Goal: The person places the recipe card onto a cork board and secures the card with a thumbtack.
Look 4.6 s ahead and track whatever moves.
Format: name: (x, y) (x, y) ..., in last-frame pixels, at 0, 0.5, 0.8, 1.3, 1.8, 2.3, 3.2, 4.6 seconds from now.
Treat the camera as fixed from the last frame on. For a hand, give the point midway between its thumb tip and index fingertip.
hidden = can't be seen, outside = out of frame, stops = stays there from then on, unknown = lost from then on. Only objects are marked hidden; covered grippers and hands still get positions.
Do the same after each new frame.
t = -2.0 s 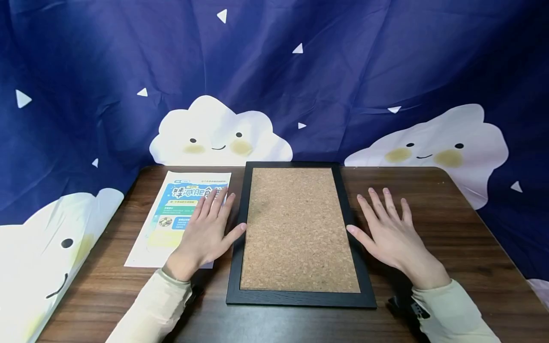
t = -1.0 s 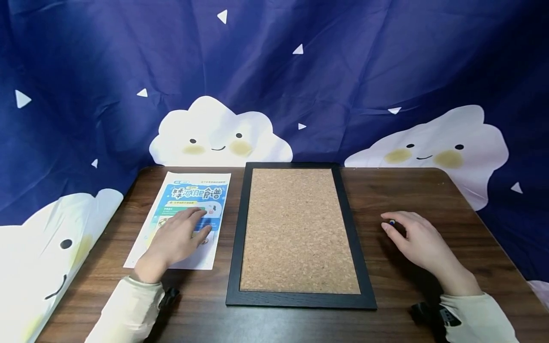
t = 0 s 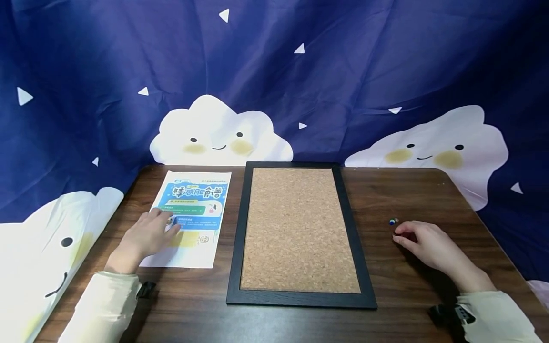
colorful printed recipe card: (182, 216) (182, 216) (182, 216) (182, 216) (182, 217) (183, 217) (190, 220) (217, 204)
left hand: (184, 222) (168, 229) (165, 228) (164, 224) (164, 227) (164, 224) (158, 221) (185, 210)
right hand: (401, 237) (400, 239) (398, 239) (398, 239) (397, 239) (397, 240) (398, 237) (393, 230)

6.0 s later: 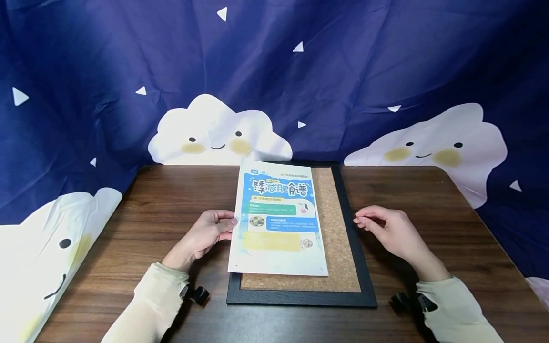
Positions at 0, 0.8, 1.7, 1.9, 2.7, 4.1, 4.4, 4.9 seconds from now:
colorful printed recipe card: (278, 216) (292, 220) stops
red thumbtack: (356, 221) (335, 210) (321, 203) (318, 203) (308, 200) (276, 186) (269, 184) (260, 178)
left hand: (246, 220) (259, 221) (262, 217) (260, 215) (271, 220) stops
right hand: (364, 219) (341, 211) (328, 206) (325, 206) (315, 201) (284, 186) (277, 183) (267, 179)

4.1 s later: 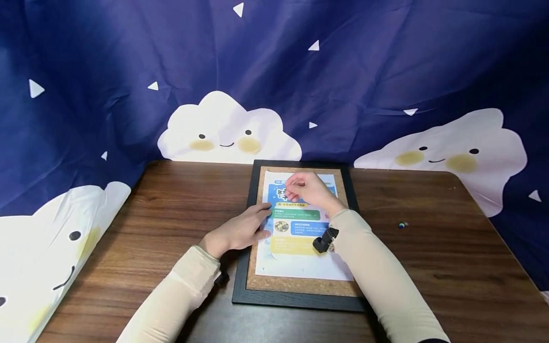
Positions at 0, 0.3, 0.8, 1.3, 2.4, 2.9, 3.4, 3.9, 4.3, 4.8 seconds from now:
red thumbtack: (286, 187) (278, 184) (270, 178) hidden hidden (268, 175) stops
right hand: (293, 186) (285, 183) (275, 178) (273, 176) (273, 176) (273, 177) (276, 178) (289, 183) (304, 187) (322, 192)

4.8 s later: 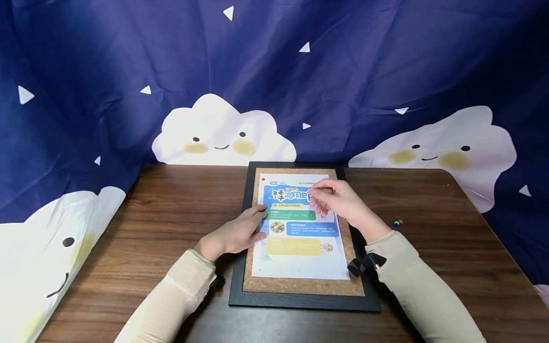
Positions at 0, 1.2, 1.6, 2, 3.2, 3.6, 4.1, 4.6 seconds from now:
blue thumbtack: (395, 223) hidden hidden hidden (395, 223) (387, 219) (373, 210) (363, 205)
right hand: (317, 192) (365, 207) (380, 210) (395, 219) (401, 223) (396, 216) (381, 206) (372, 201)

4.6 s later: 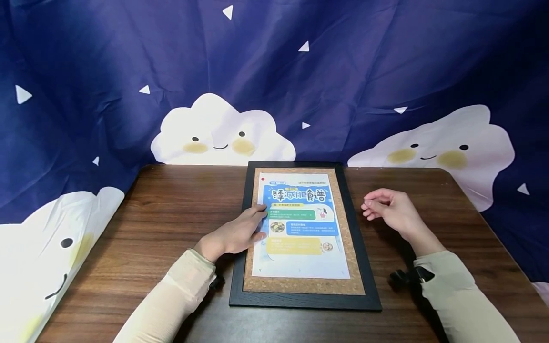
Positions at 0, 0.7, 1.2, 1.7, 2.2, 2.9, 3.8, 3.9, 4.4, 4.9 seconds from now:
blue thumbtack: (363, 204) (349, 195) (339, 191) (330, 185) (323, 181) stops
right hand: (372, 200) (358, 192) (347, 188) (338, 183) (331, 178) (328, 178) (328, 179) (328, 179) (329, 180) (344, 183)

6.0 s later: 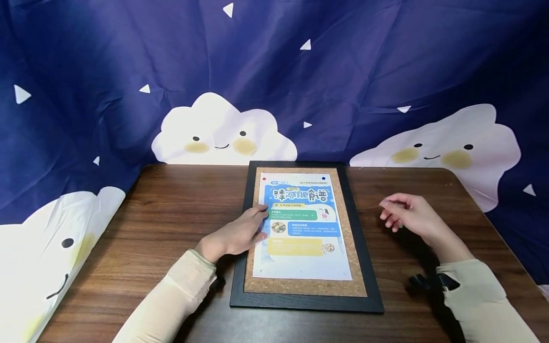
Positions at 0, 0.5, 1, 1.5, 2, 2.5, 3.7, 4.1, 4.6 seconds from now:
green thumbtack: hidden hidden hidden hidden (398, 228) (389, 223) (355, 227) (343, 230) (330, 234)
right hand: (386, 203) (399, 216) (404, 222) (407, 226) (407, 225) (396, 223) (363, 226) (349, 232) (338, 235)

